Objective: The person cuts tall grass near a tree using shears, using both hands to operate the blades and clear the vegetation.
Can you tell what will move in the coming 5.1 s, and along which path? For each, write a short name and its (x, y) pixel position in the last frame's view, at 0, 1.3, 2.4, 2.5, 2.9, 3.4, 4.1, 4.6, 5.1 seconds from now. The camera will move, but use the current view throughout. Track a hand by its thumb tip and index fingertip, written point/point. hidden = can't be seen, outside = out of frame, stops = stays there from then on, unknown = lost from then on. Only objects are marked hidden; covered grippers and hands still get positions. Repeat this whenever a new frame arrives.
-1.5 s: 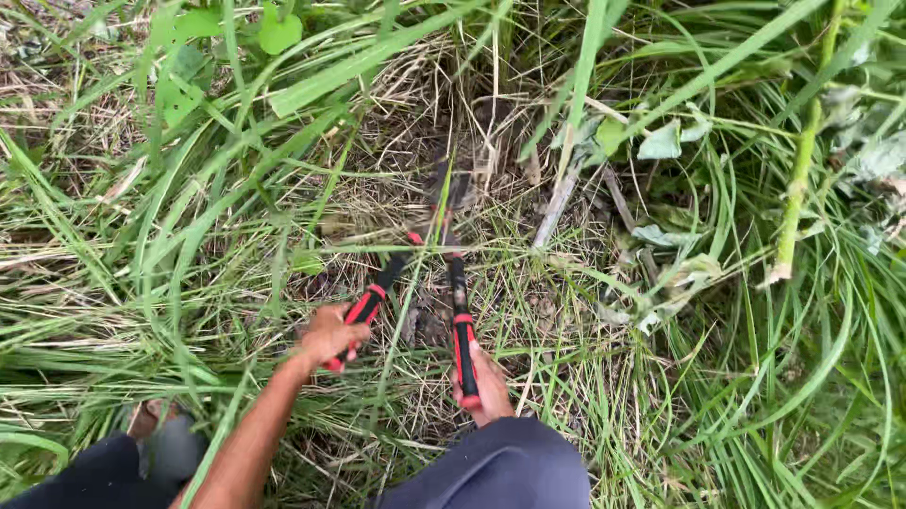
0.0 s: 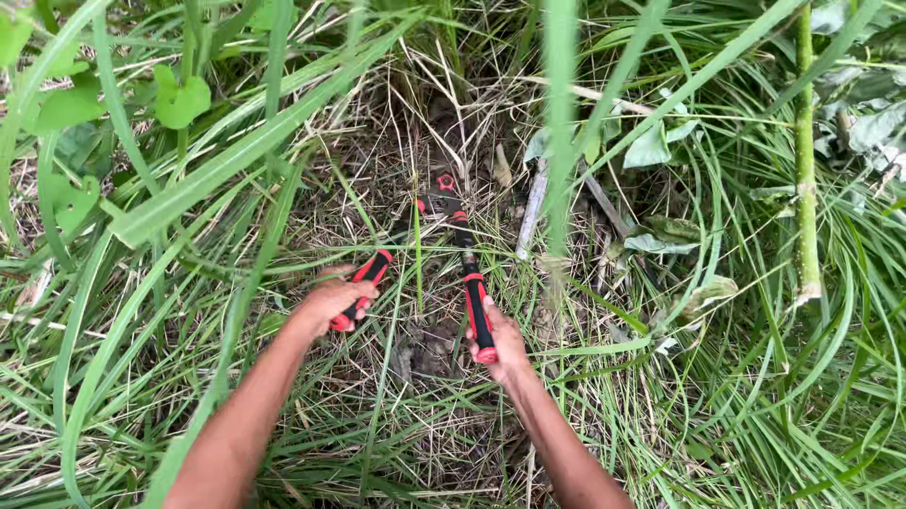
red and black hedge shears: (439, 226) (416, 261) (408, 199) (411, 202) (412, 219) (414, 211) (414, 188) (418, 186) (417, 316)
left hand: (376, 292)/(373, 287) (372, 375)/(366, 359) (347, 266)/(341, 260) (367, 275)/(361, 271) (363, 297)/(358, 288) (343, 294)/(338, 281) (361, 265)/(355, 246) (407, 276)/(403, 262) (300, 423)/(301, 377)
right hand: (489, 296)/(475, 310) (483, 350)/(477, 364) (463, 265)/(453, 288) (457, 269)/(446, 293) (469, 290)/(458, 311) (463, 282)/(454, 302) (465, 256)/(456, 272) (451, 257)/(439, 276) (493, 425)/(489, 440)

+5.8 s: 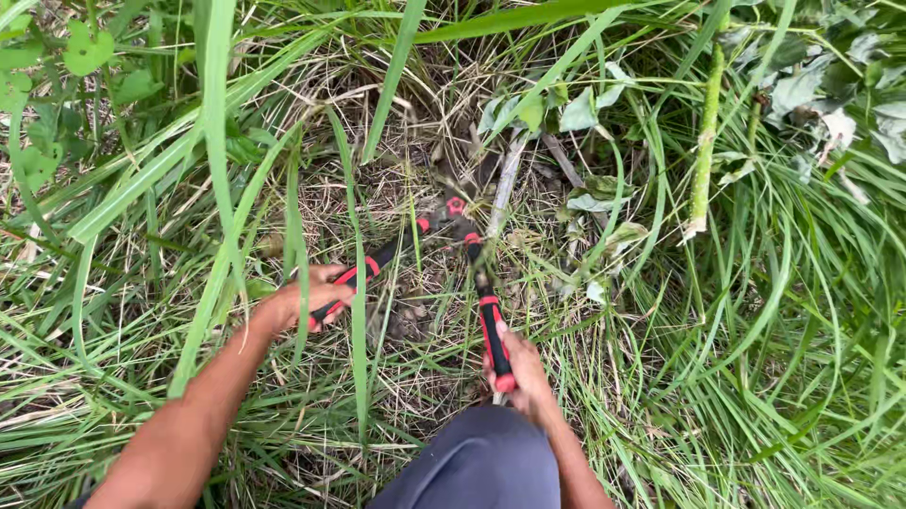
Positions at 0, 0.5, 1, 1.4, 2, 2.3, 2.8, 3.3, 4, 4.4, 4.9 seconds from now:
red and black hedge shears: (446, 240) (461, 236) (459, 223) (450, 230) (430, 221) (415, 200) (277, 144) (64, 188) (372, 219) (328, 199) outside
bunch of long grass with dry stalks: hidden hidden hidden hidden hidden (293, 85) (180, 91) outside (52, 155) (70, 128) outside
left hand: (350, 299)/(356, 282) (437, 292)/(430, 296) (423, 279)/(417, 270) (403, 295)/(400, 284) (373, 295)/(367, 264) (378, 284)/(376, 271) (288, 264)/(285, 252) (153, 337)/(135, 319) (347, 338)/(338, 315) (274, 279)/(270, 275) outside
right hand: (503, 325)/(494, 345) (488, 292)/(473, 307) (490, 287)/(476, 299) (477, 302)/(466, 319) (478, 299)/(469, 316) (456, 259)/(456, 277) (338, 203)/(358, 221) (178, 248)/(212, 263) (442, 289)/(442, 303) (400, 263)/(400, 279) outside

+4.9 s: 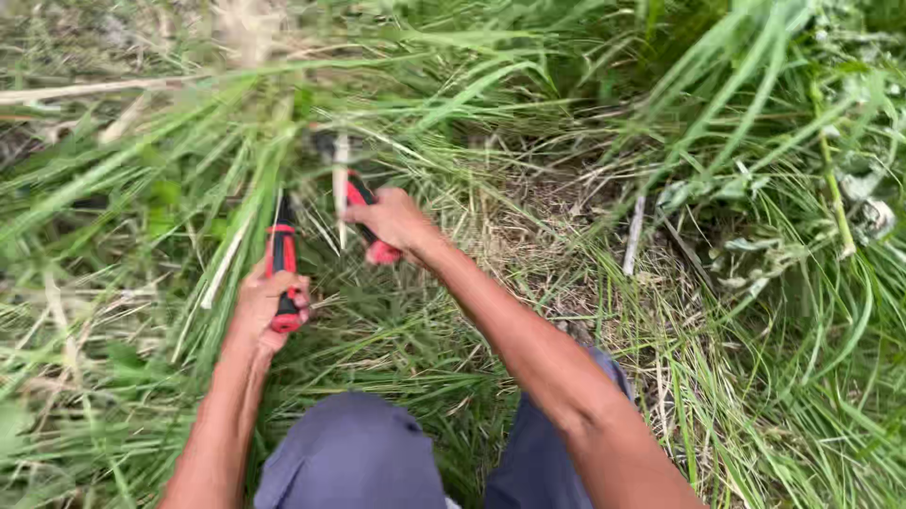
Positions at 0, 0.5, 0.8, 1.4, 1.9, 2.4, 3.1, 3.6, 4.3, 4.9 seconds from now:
red and black hedge shears: (319, 177) outside (290, 120) (670, 163) (475, 213) (210, 87) (633, 147) (512, 260) (525, 242) (535, 239)
bunch of long grass with dry stalks: (255, 120) (27, 145) hidden hidden hidden hidden hidden hidden hidden hidden
bunch of long green grass: hidden hidden (430, 122) (517, 136) (448, 153) (317, 69) (507, 121) (432, 182) stops
left hand: (299, 279)/(286, 263) (76, 335)/(56, 325) (278, 264)/(264, 215) (534, 253)/(558, 207) (405, 272)/(408, 244) (168, 236)/(146, 205) (549, 228)/(556, 201) (459, 306)/(459, 299) (475, 297)/(472, 294) (496, 293)/(492, 298)
right hand: (345, 216)/(362, 226) (4, 266)/(64, 259) (350, 217)/(358, 231) (613, 303)/(605, 314) (467, 275)/(466, 282) (269, 171)/(279, 194) (642, 253)/(634, 267) (517, 321)/(513, 330) (541, 293)/(539, 303) (526, 282)/(523, 289)

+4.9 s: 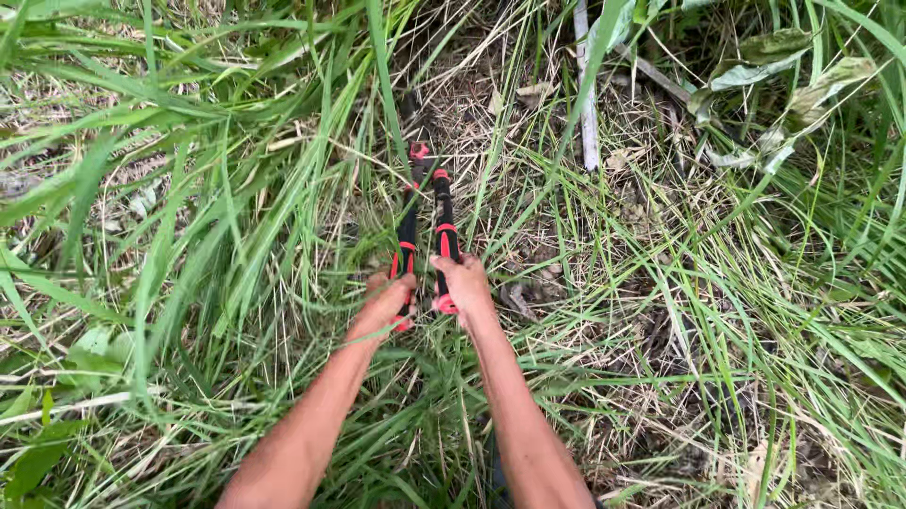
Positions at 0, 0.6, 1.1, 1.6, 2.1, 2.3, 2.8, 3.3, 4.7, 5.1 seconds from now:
red and black hedge shears: (426, 187) (371, 176) (290, 187) (305, 229) (146, 206) (92, 228) (320, 316) (291, 254) (279, 228) (300, 259)
bunch of long green grass: (276, 156) (230, 154) (148, 123) (193, 138) (156, 138) (108, 116) (238, 202) (284, 194) (290, 187) (301, 191)
left hand: (414, 281)/(412, 289) (326, 293)/(316, 273) (217, 333)/(208, 300) (229, 385)/(233, 351) (132, 365)/(135, 332) (71, 364)/(71, 326) (232, 485)/(243, 420) (232, 367)/(229, 330) (226, 341)/(224, 308) (295, 311)/(288, 306)
right hand: (435, 258)/(439, 265) (388, 260)/(395, 265) (295, 308)/(309, 308) (368, 366)/(376, 356) (202, 317)/(225, 310) (136, 311)/(161, 307) (444, 441)/(453, 427) (401, 298)/(408, 306) (378, 298)/(379, 299) (327, 300)/(335, 300)

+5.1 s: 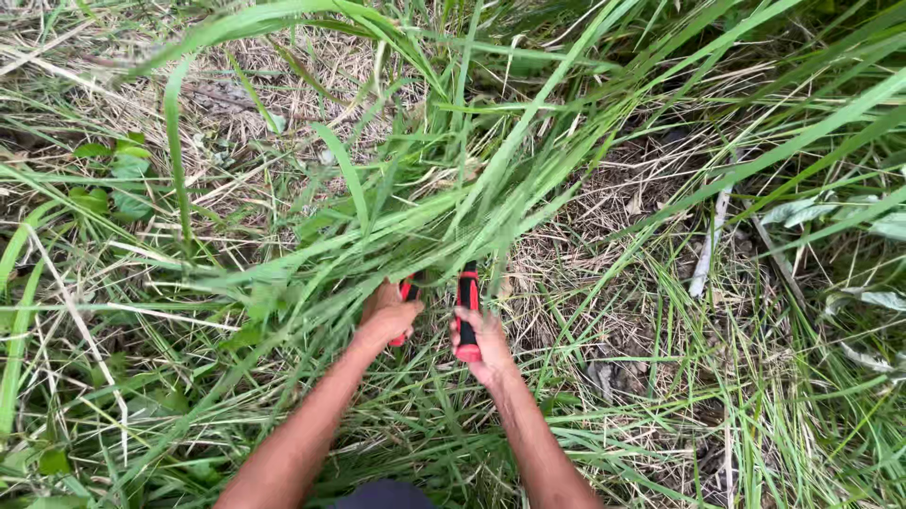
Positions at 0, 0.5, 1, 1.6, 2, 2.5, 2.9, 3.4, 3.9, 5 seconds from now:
red and black hedge shears: (446, 269) (450, 238) outside (342, 195) (598, 354) (580, 407) (333, 249) outside outside (166, 129)
bunch of long green grass: (432, 198) (424, 179) (110, 216) hidden hidden hidden hidden hidden hidden hidden
tuft of loose grass blades: hidden hidden hidden (491, 279) (626, 254) (589, 282) (397, 224) outside outside hidden
left hand: (419, 309)/(408, 300) (395, 316)/(383, 279) (125, 420)/(74, 401) (302, 379)/(294, 331) (520, 396)/(519, 388) (476, 459)/(480, 433) (284, 423)/(292, 355) outside outside (148, 259)/(127, 253)
right hand: (463, 315)/(462, 317) (471, 335)/(480, 313) (63, 395)/(92, 355) (367, 363)/(362, 331) (649, 410)/(631, 400) outside/(607, 501) (417, 363)/(396, 354) outside (122, 296)/(134, 282) (268, 225)/(275, 226)

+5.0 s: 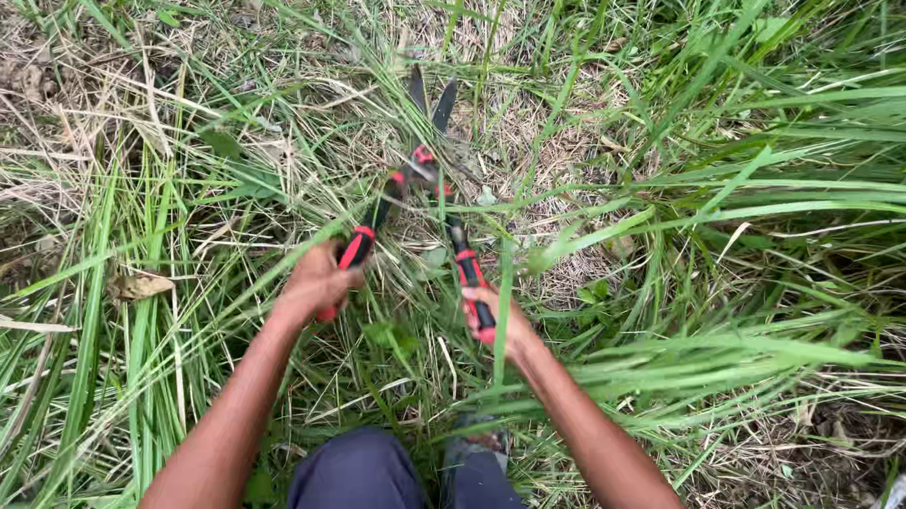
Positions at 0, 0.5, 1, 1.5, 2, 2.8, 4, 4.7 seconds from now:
red and black hedge shears: (420, 191) (450, 212) (431, 287) (483, 327) (547, 296) (516, 147) (572, 267) (574, 283)
left hand: (363, 283)/(348, 268) (380, 282)/(375, 263) (320, 389)/(320, 337) (360, 403)/(379, 360) (472, 364)/(476, 338) (468, 194)/(465, 189) (486, 306)/(486, 284) (481, 329)/(486, 297)
right hand: (461, 293)/(461, 292) (485, 313)/(484, 312) (498, 417)/(501, 412) (544, 476)/(545, 470) (531, 388)/(529, 390) (538, 217)/(534, 219) (587, 378)/(577, 381) (573, 405)/(567, 408)

